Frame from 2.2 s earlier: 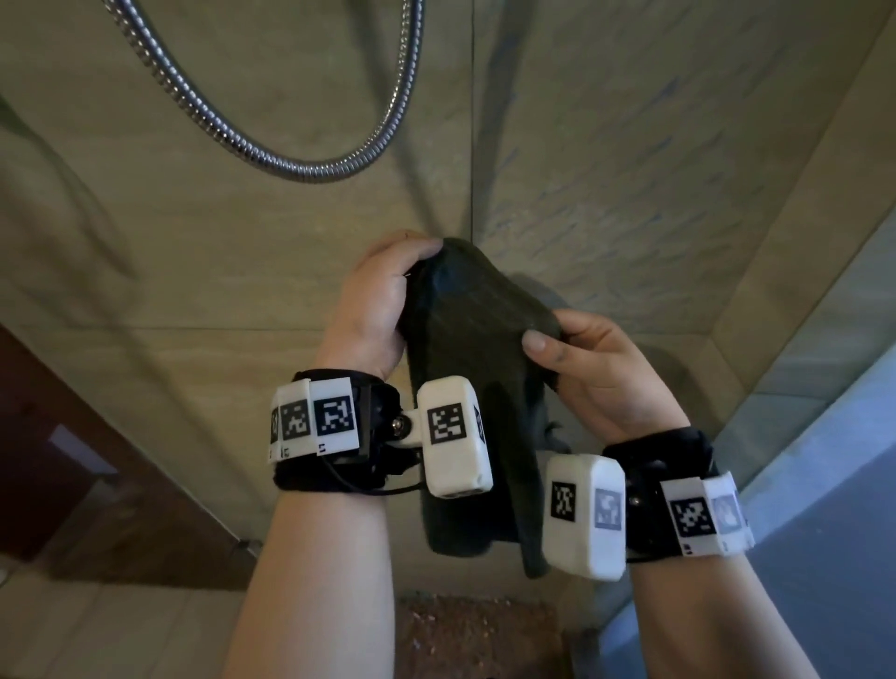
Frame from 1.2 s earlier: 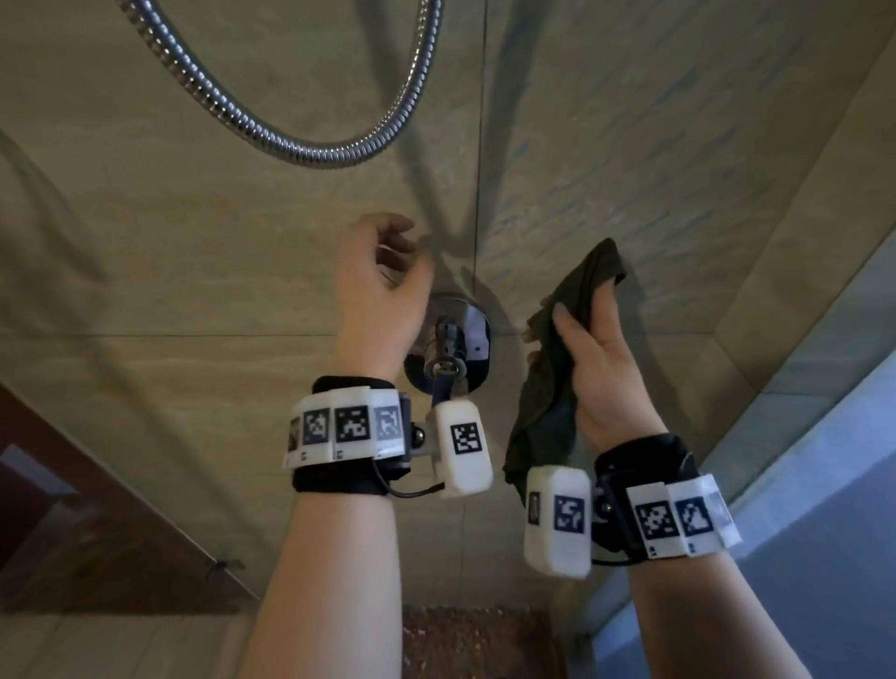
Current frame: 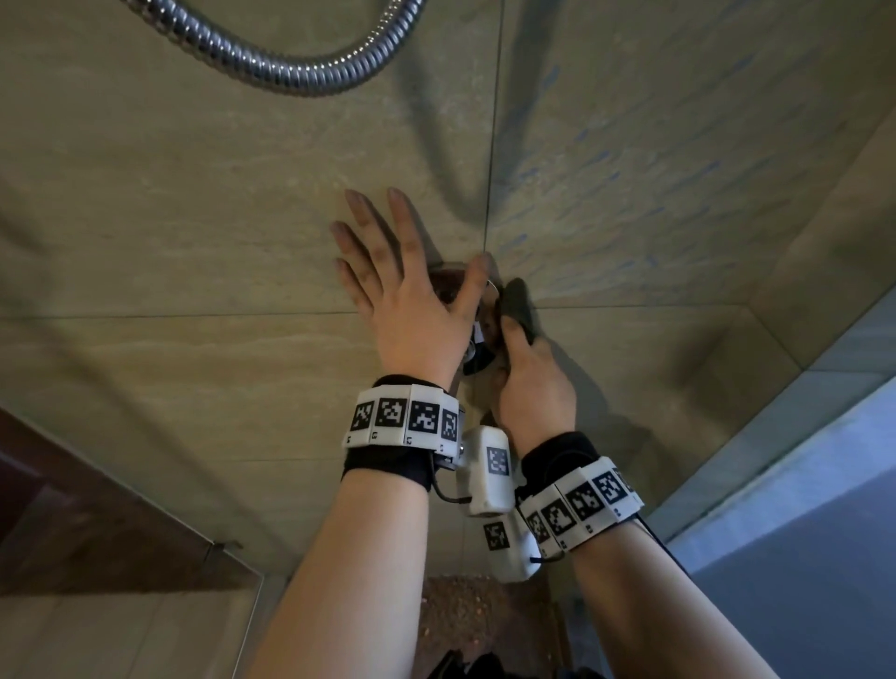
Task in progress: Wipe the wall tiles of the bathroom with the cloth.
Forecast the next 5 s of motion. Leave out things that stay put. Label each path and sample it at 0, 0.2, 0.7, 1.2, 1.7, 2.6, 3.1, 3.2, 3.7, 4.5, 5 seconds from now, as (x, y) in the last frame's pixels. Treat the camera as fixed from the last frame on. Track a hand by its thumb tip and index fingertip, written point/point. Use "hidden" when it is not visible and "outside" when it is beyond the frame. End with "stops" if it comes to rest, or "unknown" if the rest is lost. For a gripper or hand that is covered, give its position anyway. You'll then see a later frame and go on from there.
dark green cloth: (517, 311) (567, 313) (588, 304) (547, 316) (633, 327) (643, 305) (652, 308) (676, 298) (697, 304) (709, 317) (581, 306)
left hand: (483, 255)/(385, 200) (503, 261)/(388, 205) (498, 261)/(386, 210) (499, 261)/(389, 213) (500, 260)/(387, 212) (538, 304)/(399, 226) stops
right hand: (508, 357)/(497, 310) (534, 367)/(548, 313) (554, 356)/(573, 303) (524, 375)/(532, 314) (576, 367)/(635, 317) (585, 349)/(642, 294) (589, 348)/(654, 295) (610, 341)/(675, 288) (629, 346)/(694, 293) (638, 354)/(718, 310) (560, 364)/(569, 308)

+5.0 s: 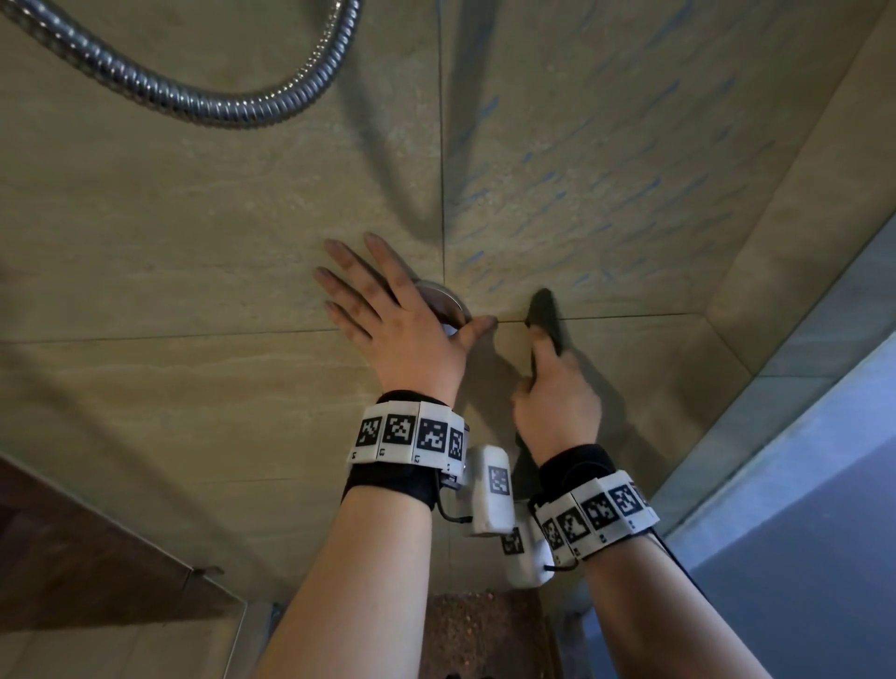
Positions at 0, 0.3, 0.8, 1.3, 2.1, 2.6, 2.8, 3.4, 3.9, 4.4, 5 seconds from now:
dark green cloth: (545, 319) (627, 300) (598, 287) (566, 291) (595, 285) (569, 286) (513, 297) (511, 320) (509, 311) (526, 289) (504, 267)
left hand: (501, 317)/(360, 249) (501, 316)/(358, 247) (501, 317)/(365, 245) (500, 317)/(361, 247) (485, 310)/(353, 212) (480, 312)/(365, 216) (478, 314)/(361, 217) (475, 325)/(363, 226) stops
right hand: (526, 376)/(534, 321) (573, 353)/(623, 292) (553, 344)/(589, 283) (534, 352)/(551, 290) (557, 344)/(584, 282) (533, 346)/(557, 283) (498, 360)/(500, 298) (507, 371)/(500, 326) (503, 358)/(495, 308) (516, 345)/(512, 291) (495, 329)/(487, 260)

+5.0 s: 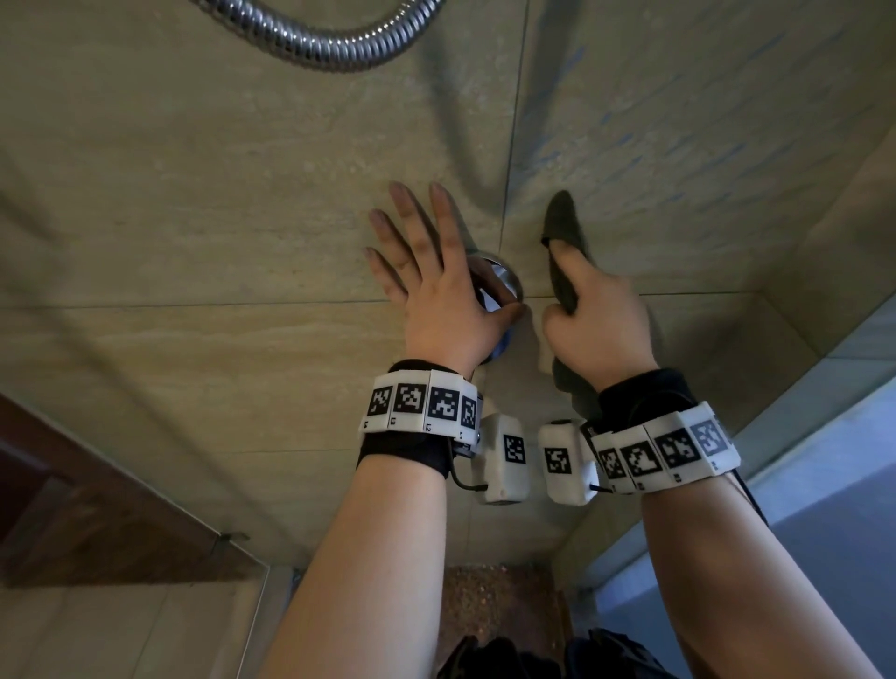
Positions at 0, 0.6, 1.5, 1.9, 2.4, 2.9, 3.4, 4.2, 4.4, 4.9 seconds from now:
dark green cloth: (563, 238) (530, 270) (514, 247) (542, 243) (540, 238) (549, 222) (545, 214) (525, 155) (578, 122) (608, 71)
left hand: (530, 299)/(424, 193) (530, 295)/(420, 195) (477, 181)/(369, 116) (478, 183)/(374, 124) (477, 182)/(373, 125) (475, 182)/(372, 123) (474, 186)/(374, 125) (461, 103)/(423, 24) (449, 100)/(421, 28) (450, 98)/(422, 26)
right hand: (550, 303)/(544, 232) (538, 321)/(516, 266) (518, 305)/(496, 267) (525, 309)/(518, 253) (521, 303)/(518, 242) (530, 293)/(529, 223) (528, 285)/(525, 212) (515, 238)/(506, 155) (555, 220)/(561, 128) (561, 187)/(592, 72)

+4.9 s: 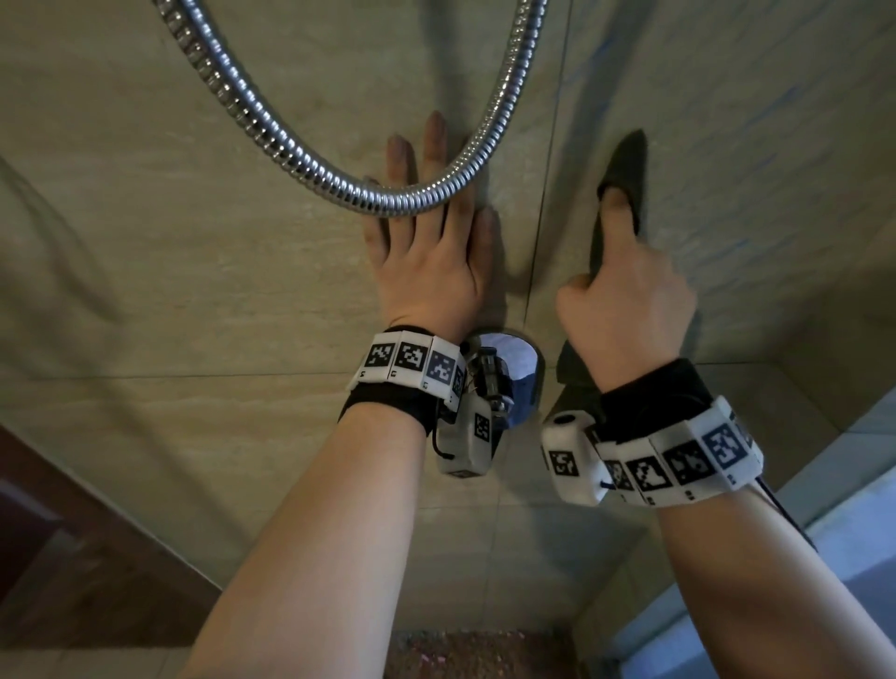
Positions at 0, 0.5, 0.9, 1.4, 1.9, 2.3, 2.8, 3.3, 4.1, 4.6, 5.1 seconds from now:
dark green cloth: (622, 182) (619, 178) (554, 198) (556, 187) (548, 176) (599, 120) (624, 123) (591, 150) outside outside (595, 260)
left hand: (482, 205)/(458, 147) (485, 202)/(452, 133) (501, 124)/(471, 29) (501, 115)/(475, 14) (493, 99)/(474, 6) (501, 41)/outside (494, 41)/outside (495, 37)/outside (502, 35)/outside (508, 28)/outside (514, 86)/outside
right hand: (582, 276)/(606, 180) (581, 270)/(606, 172) (538, 271)/(538, 199) (530, 274)/(539, 193) (533, 264)/(535, 197) (559, 225)/(578, 123) (558, 225)/(606, 112) (531, 247)/(575, 147) (551, 129)/(592, 30) (541, 119)/(595, 3) (574, 294)/(582, 206)

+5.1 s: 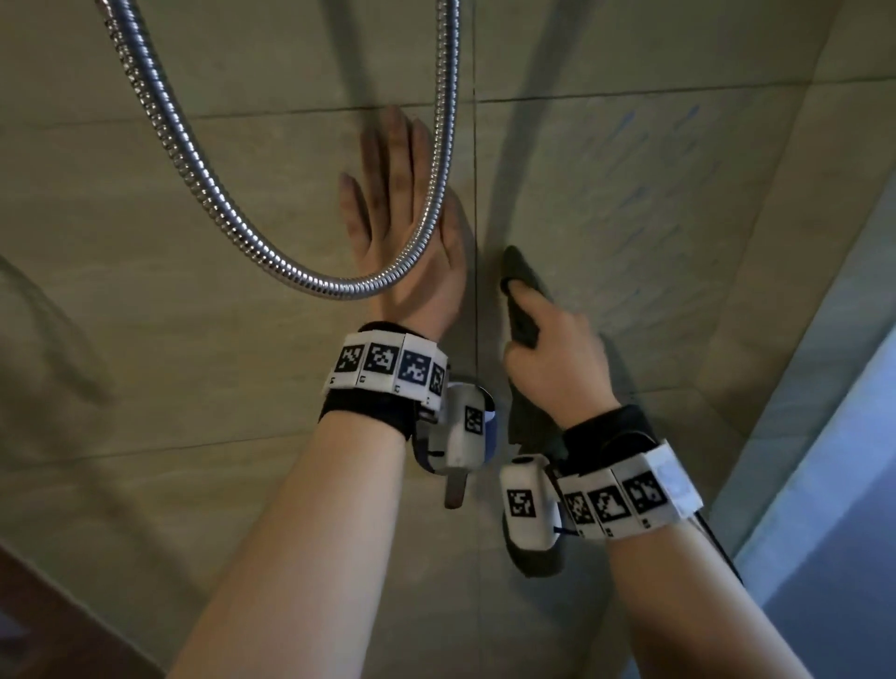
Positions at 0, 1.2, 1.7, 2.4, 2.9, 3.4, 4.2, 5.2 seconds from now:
dark green cloth: (524, 315) (534, 362) (535, 379) (534, 361) (545, 365) (562, 353) (568, 323) (581, 326)
left hand: (442, 194)/(404, 131) (487, 351)/(454, 308) (486, 352)/(455, 309) (492, 352)/(408, 296) (491, 360)/(407, 296) (513, 312)/(430, 259) (502, 314)/(432, 266) (497, 316)/(432, 267)
right hand: (510, 343)/(509, 274) (530, 407)/(522, 361) (533, 421)/(524, 371) (533, 391)/(518, 345) (536, 383)/(529, 334) (550, 377)/(546, 324) (555, 365)/(556, 305) (564, 374)/(570, 319)

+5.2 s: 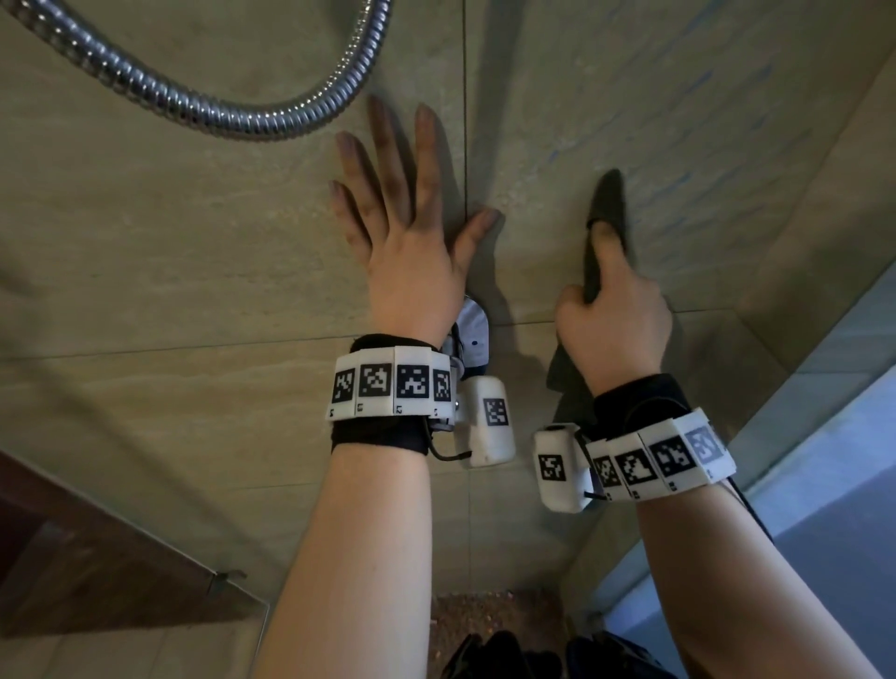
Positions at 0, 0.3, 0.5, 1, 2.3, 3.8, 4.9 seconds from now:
dark green cloth: (603, 224) (543, 256) (598, 261) (588, 235) (622, 221) (537, 193) (551, 156)
left hand: (494, 205)/(411, 132) (495, 206)/(412, 131) (496, 205)/(413, 132) (496, 206)/(410, 133) (497, 206)/(414, 131) (483, 229)/(393, 96) (512, 208)/(431, 41)
right hand: (574, 285)/(590, 215) (530, 314)/(530, 251) (547, 321)/(587, 255) (540, 308)/(578, 230) (560, 284)/(619, 204) (514, 269)/(526, 181) (535, 238)/(538, 142)

